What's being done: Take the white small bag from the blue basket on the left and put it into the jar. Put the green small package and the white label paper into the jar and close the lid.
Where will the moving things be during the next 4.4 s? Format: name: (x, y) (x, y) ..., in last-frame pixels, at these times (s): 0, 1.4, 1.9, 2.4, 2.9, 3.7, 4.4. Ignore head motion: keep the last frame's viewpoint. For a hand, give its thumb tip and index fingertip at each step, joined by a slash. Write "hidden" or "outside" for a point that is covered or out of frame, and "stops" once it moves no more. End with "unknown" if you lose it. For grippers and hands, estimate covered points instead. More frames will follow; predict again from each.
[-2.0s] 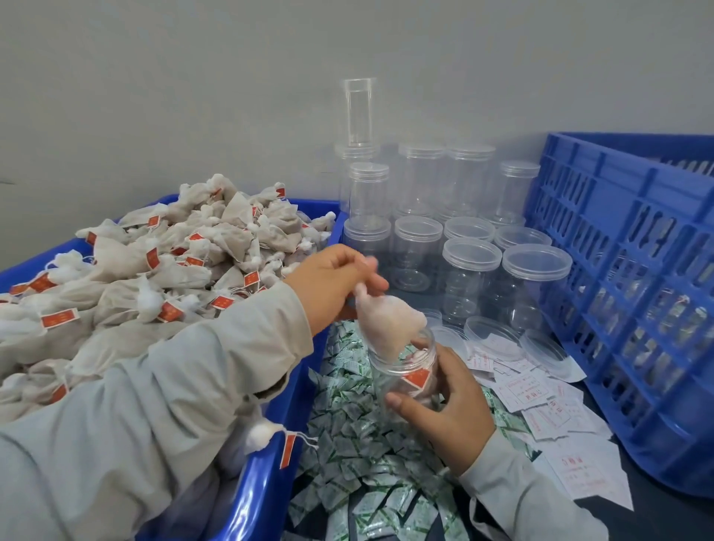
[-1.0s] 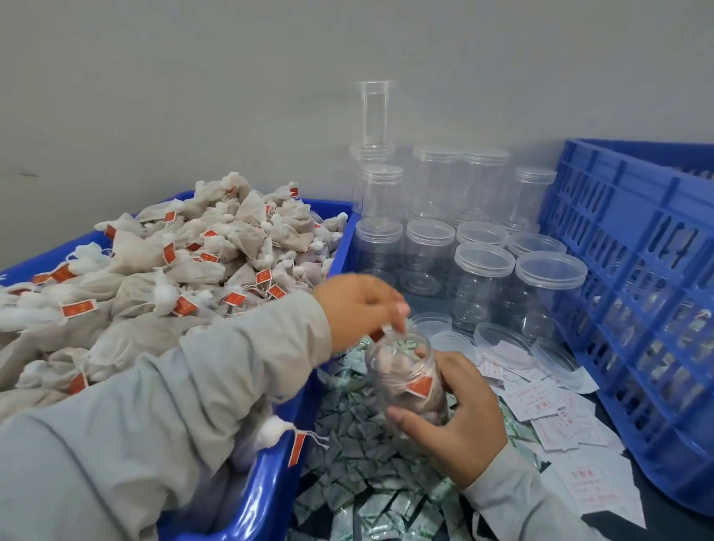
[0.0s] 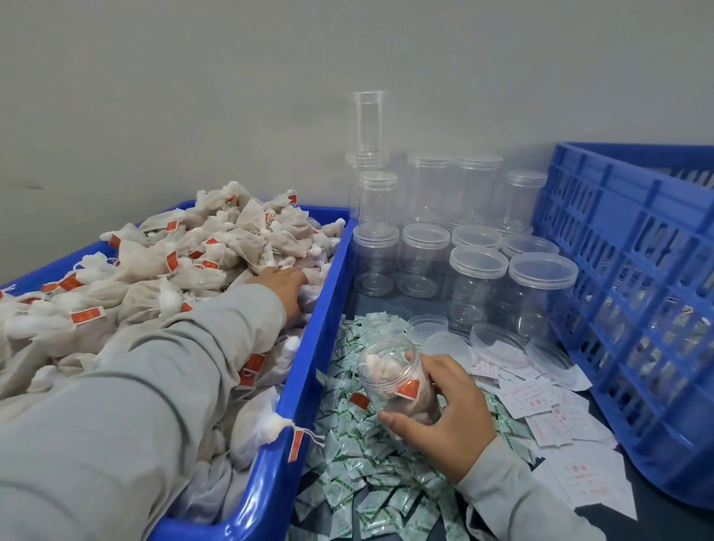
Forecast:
small clear plastic jar: (399, 383) (409, 377) (407, 384) (427, 362) (402, 347) (393, 346) (399, 364)
white small bag with red tag: hidden (401, 332) (401, 370) (430, 351) (402, 326) (396, 331) (400, 360)
small green packet: hidden hidden hidden hidden hidden (431, 371) (415, 348)
left hand: (296, 307)/(302, 281) (380, 333)/(402, 318) (386, 352)/(405, 356) (423, 345)/(436, 309) (425, 361)/(411, 291) (415, 365)/(403, 301) (416, 398)/(417, 325)
right hand: (376, 417)/(395, 359) (388, 403)/(404, 361) (382, 418)/(397, 360) (398, 388)/(427, 337) (389, 402)/(406, 341) (429, 373)/(428, 372) (435, 354)/(425, 342)

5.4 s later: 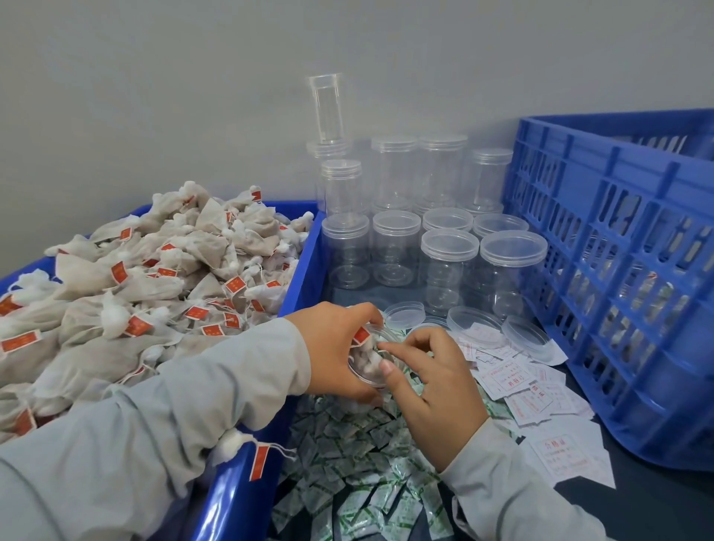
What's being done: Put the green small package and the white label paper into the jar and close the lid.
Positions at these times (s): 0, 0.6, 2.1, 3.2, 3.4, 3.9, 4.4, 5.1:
white label paper: hidden hidden hidden (519, 346) (498, 343) (373, 351) (376, 355) (379, 360)
left hand: (390, 390)/(389, 313) (389, 386)/(387, 317) (381, 400)/(383, 320) (382, 400)/(385, 319) (382, 399)/(383, 319) (382, 391)/(385, 321) (367, 377)/(384, 318) (377, 384)/(382, 315)
right hand: (385, 357)/(378, 343) (385, 350)/(383, 325) (488, 369)/(487, 387) (498, 334)/(499, 340) (472, 318)/(479, 309) (375, 361)/(372, 351) (350, 374)/(350, 341) (374, 371)/(378, 329)

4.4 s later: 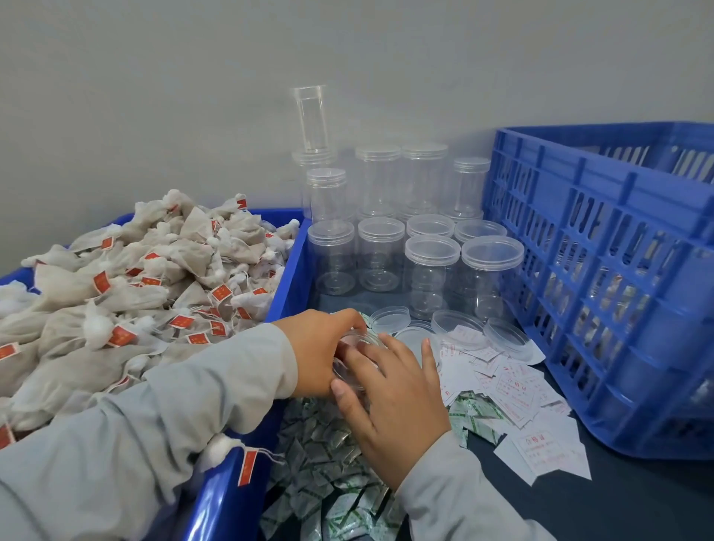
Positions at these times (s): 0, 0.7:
right hand: (337, 378)/(336, 345) (359, 374)/(363, 333)

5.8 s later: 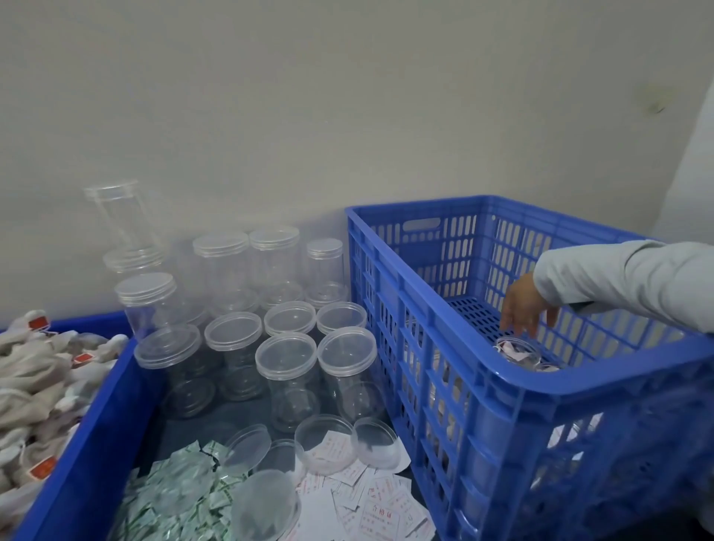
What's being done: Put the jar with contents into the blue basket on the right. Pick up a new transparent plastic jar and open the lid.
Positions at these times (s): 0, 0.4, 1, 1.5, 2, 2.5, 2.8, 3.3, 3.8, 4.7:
wide clear plastic jar: (355, 386) (355, 386) (356, 380) (314, 343) (155, 469) (185, 534) (182, 535) (197, 520) (224, 474) (251, 450)
wide clear plastic lid: (347, 349) (347, 349) (343, 342) (288, 310) (108, 437) (132, 498) (129, 508) outside outside (151, 513)

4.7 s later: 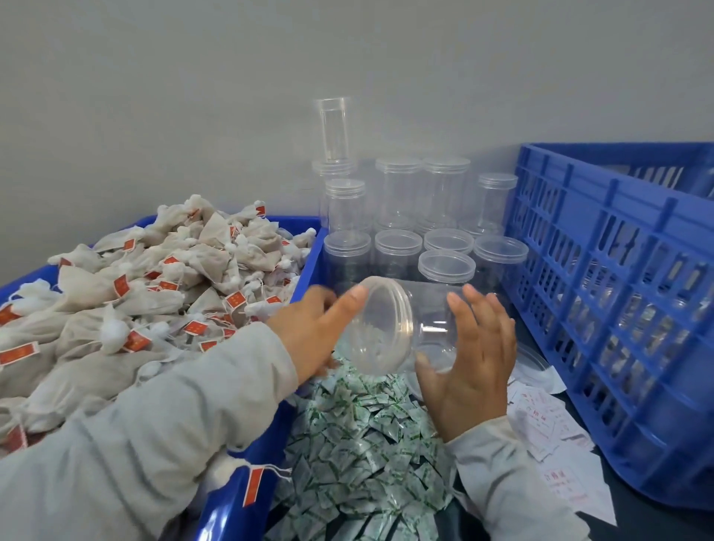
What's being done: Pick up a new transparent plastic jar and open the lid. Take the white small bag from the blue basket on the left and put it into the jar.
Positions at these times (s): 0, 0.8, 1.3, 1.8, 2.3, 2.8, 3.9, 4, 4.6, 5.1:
wide clear plastic jar: (425, 326) (463, 305) (442, 310) (372, 345) (376, 347) (362, 358) (366, 356) (366, 356) (363, 357) (361, 360)
wide clear plastic lid: (377, 326) (346, 317) (324, 321) stops
white small bag with red tag: hidden hidden hidden hidden (271, 309) (271, 264) (374, 390) (374, 390) (372, 393) (369, 395)
left hand: (373, 281)/(346, 305) (375, 336)/(337, 287) (335, 306)/(317, 239) (223, 286)/(244, 274) (246, 301)/(268, 296) (251, 258)/(262, 259) (271, 274)/(277, 284) (246, 279)/(256, 282) (231, 328)/(229, 320) (234, 247)/(227, 268)
right hand: (422, 350)/(450, 291) (455, 344)/(510, 290) (425, 351)/(489, 292) (347, 397)/(402, 313) (343, 404)/(398, 319) (325, 427)/(379, 331) (348, 408)/(396, 323) (348, 407)/(396, 323) (347, 409)/(392, 326) (344, 411)/(390, 326)

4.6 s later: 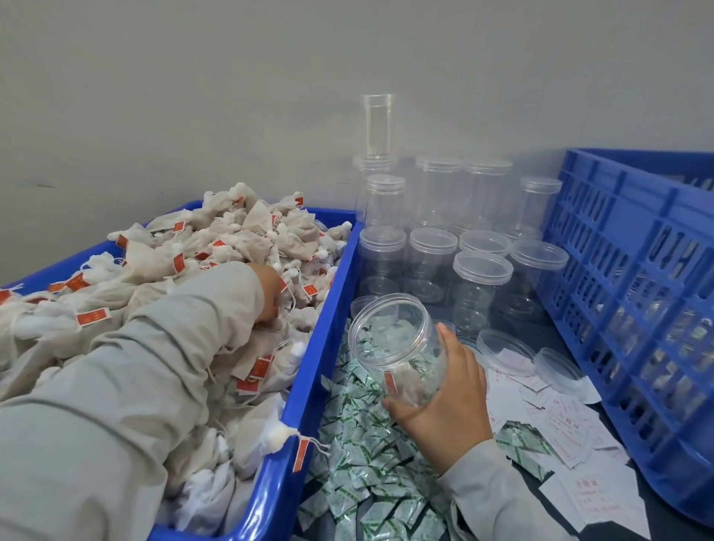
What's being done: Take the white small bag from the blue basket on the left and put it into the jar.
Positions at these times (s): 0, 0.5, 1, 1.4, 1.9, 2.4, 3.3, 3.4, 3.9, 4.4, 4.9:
wide clear plastic jar: (398, 349) (396, 352) (394, 355) (390, 360) (406, 350) (397, 354) (398, 351) (399, 351) (398, 350) (392, 359) (393, 366)
white small bag with red tag: (406, 384) (403, 386) (399, 389) (397, 392) (396, 377) (399, 385) (398, 381) (398, 380) (398, 380) (393, 388) (387, 393)
white small bag with red tag: hidden (267, 309) (317, 284) (380, 299) (390, 319) (386, 341) (411, 367) (412, 367) (413, 368) (409, 377) (411, 394)
white small bag with red tag: hidden hidden hidden hidden hidden hidden hidden hidden (295, 309) (379, 324) (402, 365)
left hand: (273, 311)/(270, 303) (282, 234)/(273, 254) (302, 190)/(318, 214) (345, 198)/(371, 227) (365, 242)/(377, 268) (373, 272)/(386, 291) (295, 276)/(294, 276) (289, 301)/(292, 299) (300, 313)/(295, 289) (368, 319)/(395, 304) (383, 349)/(417, 337)
right hand: (381, 398)/(429, 321) (377, 399)/(426, 321) (374, 407)/(424, 324) (370, 401)/(416, 328) (370, 410)/(412, 331) (372, 408)/(425, 326) (368, 412)/(419, 329) (368, 411)/(420, 328) (371, 406)/(425, 325) (365, 416)/(407, 333) (366, 404)/(400, 332)

